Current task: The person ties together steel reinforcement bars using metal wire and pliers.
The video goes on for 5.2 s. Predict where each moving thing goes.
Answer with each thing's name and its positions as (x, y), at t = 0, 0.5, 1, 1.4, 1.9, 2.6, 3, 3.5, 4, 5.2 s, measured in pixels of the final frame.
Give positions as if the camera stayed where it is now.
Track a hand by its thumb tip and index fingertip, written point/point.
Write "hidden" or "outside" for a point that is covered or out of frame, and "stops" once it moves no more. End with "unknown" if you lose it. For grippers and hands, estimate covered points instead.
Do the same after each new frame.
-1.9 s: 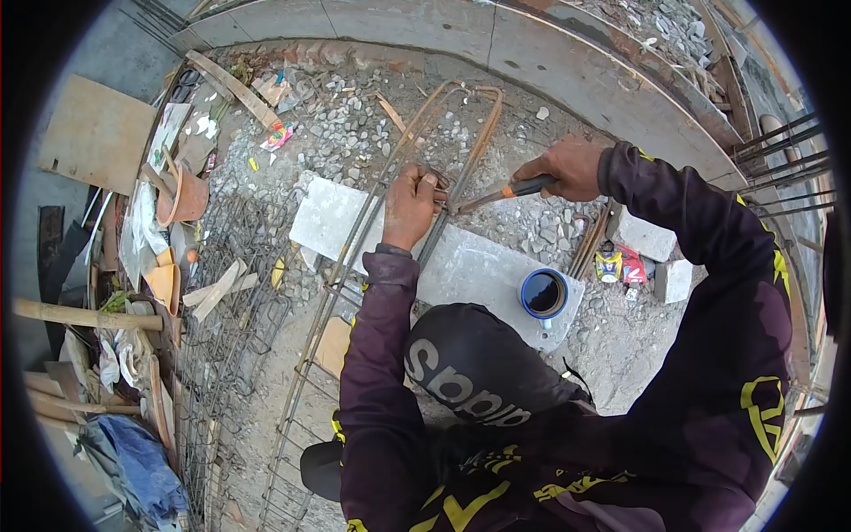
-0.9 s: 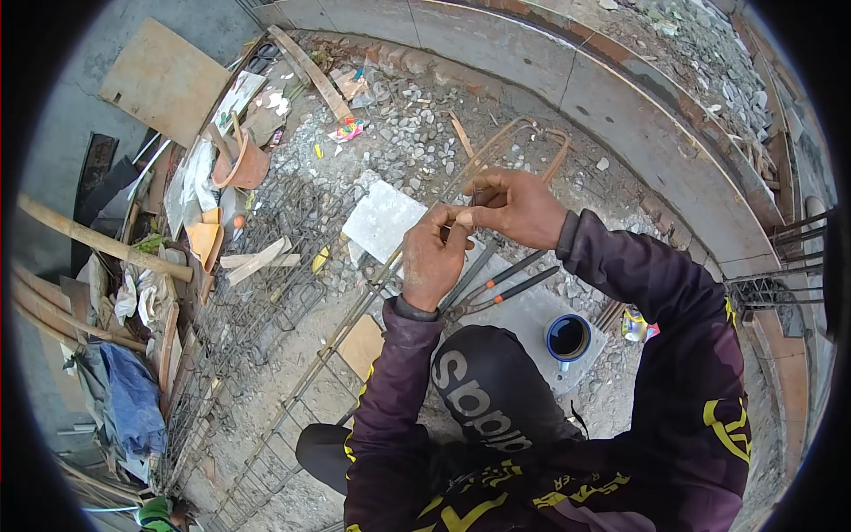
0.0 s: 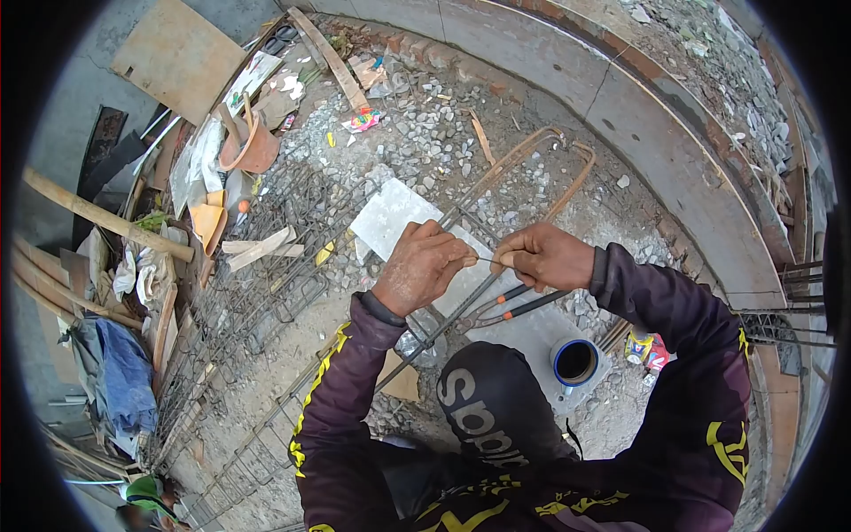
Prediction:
short piece of tie wire: (485, 259) (458, 223) (458, 217) (461, 219) (460, 215) (450, 206) (450, 192) (460, 198) (467, 201) (463, 205)
left hand: (463, 263)/(471, 258) (429, 202)/(430, 211) (449, 204)/(452, 212) (449, 210)/(451, 206) (450, 207)/(454, 199) (450, 200)/(452, 199) (455, 204)/(454, 202) (453, 198)/(453, 197) stops
right hand: (501, 261)/(501, 275) (486, 240)/(494, 243) (475, 248)/(480, 232) (471, 248)/(477, 223) (470, 249)/(473, 221) (467, 218)/(467, 213) (453, 183)/(449, 179) (474, 188)/(470, 193) (493, 208)/(487, 189) (485, 213)/(470, 209)

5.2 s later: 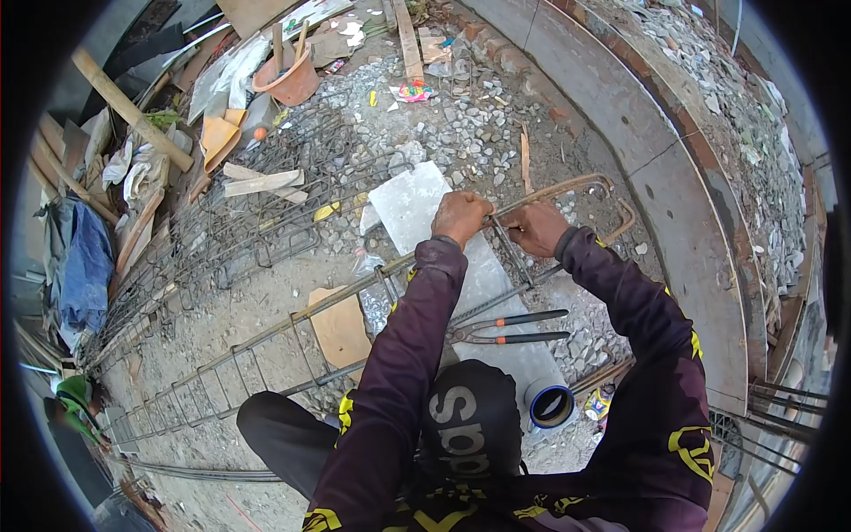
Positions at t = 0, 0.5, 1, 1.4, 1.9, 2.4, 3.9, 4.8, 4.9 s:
pliers with black and orange handles: (500, 331) (500, 331) (500, 331) (500, 331) (500, 331) (500, 331) (539, 325) (520, 157) (515, 158)
short piece of tie wire: (496, 217) (494, 210) (498, 208) (483, 214) (478, 202) (493, 206) (476, 222) (499, 212) (498, 212)
left hand: (489, 205)/(487, 208) (486, 213)/(483, 207) (498, 223)/(484, 213) (493, 225)/(483, 215) (490, 217)/(482, 215) (484, 217)/(487, 211) (473, 238)/(466, 228) (511, 229)/(505, 226) (512, 229)/(507, 225)
right hand: (516, 233)/(502, 223) (511, 214)/(510, 212) (513, 200)/(505, 192) (494, 202)/(487, 197) (489, 191)/(479, 192) (515, 206)/(517, 202) (582, 334)/(568, 313) (560, 121)/(503, 124) (550, 121)/(494, 127)

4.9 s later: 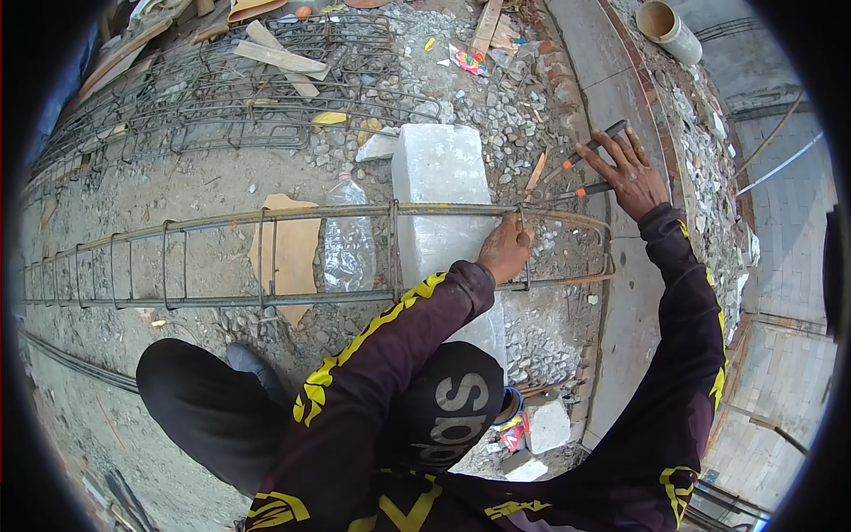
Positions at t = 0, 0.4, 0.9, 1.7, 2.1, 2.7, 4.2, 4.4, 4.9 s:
pliers with black and orange handles: (574, 178) (571, 176) (570, 212) (599, 190) (604, 196) (588, 197) (580, 162) (583, 178) (579, 190)
left hand: (527, 231)/(519, 225) (523, 231)/(519, 225) (529, 232)/(518, 225) (592, 208)/(588, 183) (599, 224)/(599, 182) (599, 215)/(602, 183) (599, 194)/(593, 174) (605, 180)/(597, 164) (609, 200)/(598, 183)
right hand: (616, 169)/(579, 145) (613, 162)/(584, 141) (617, 219)/(611, 207) (616, 207)/(620, 198) (617, 228)/(627, 222) (613, 197)/(617, 188) (588, 159)/(597, 152) (588, 157)/(597, 159) (609, 177)/(615, 177)

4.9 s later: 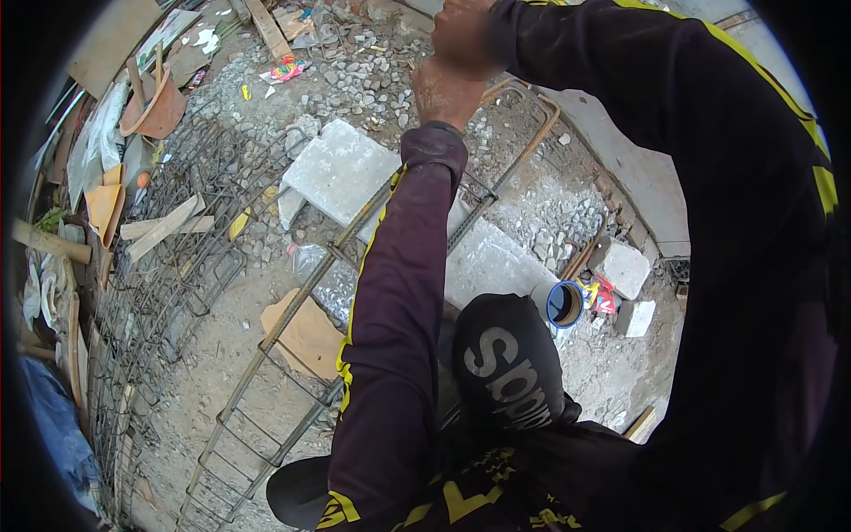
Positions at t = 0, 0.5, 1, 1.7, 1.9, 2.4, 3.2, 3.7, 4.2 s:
pliers with black and orange handles: (448, 86) (455, 100) (439, 100) (288, 94) (152, 100) (181, 454) (239, 502) (310, 441) (324, 344)
small bundle of thin wire: hidden hidden hidden hidden hidden (139, 450) (224, 500) (247, 489) (256, 471)
left hand: (484, 65)/(461, 60) (457, 176)/(397, 146) (399, 240)/(350, 215) (227, 237)/(185, 181) (99, 270)/(82, 181) (141, 460)/(139, 436) (201, 491)/(209, 486) (234, 484)/(239, 487) (232, 467)/(236, 470)
right hand: (461, 49)/(467, 42) (504, 67)/(478, 53) (463, 54)/(442, 52) (354, 14)/(389, 28) (273, 8)/(283, 46) (210, 386)/(239, 420) (287, 501)/(268, 479) (343, 438)/(332, 403) (295, 430)/(268, 407)

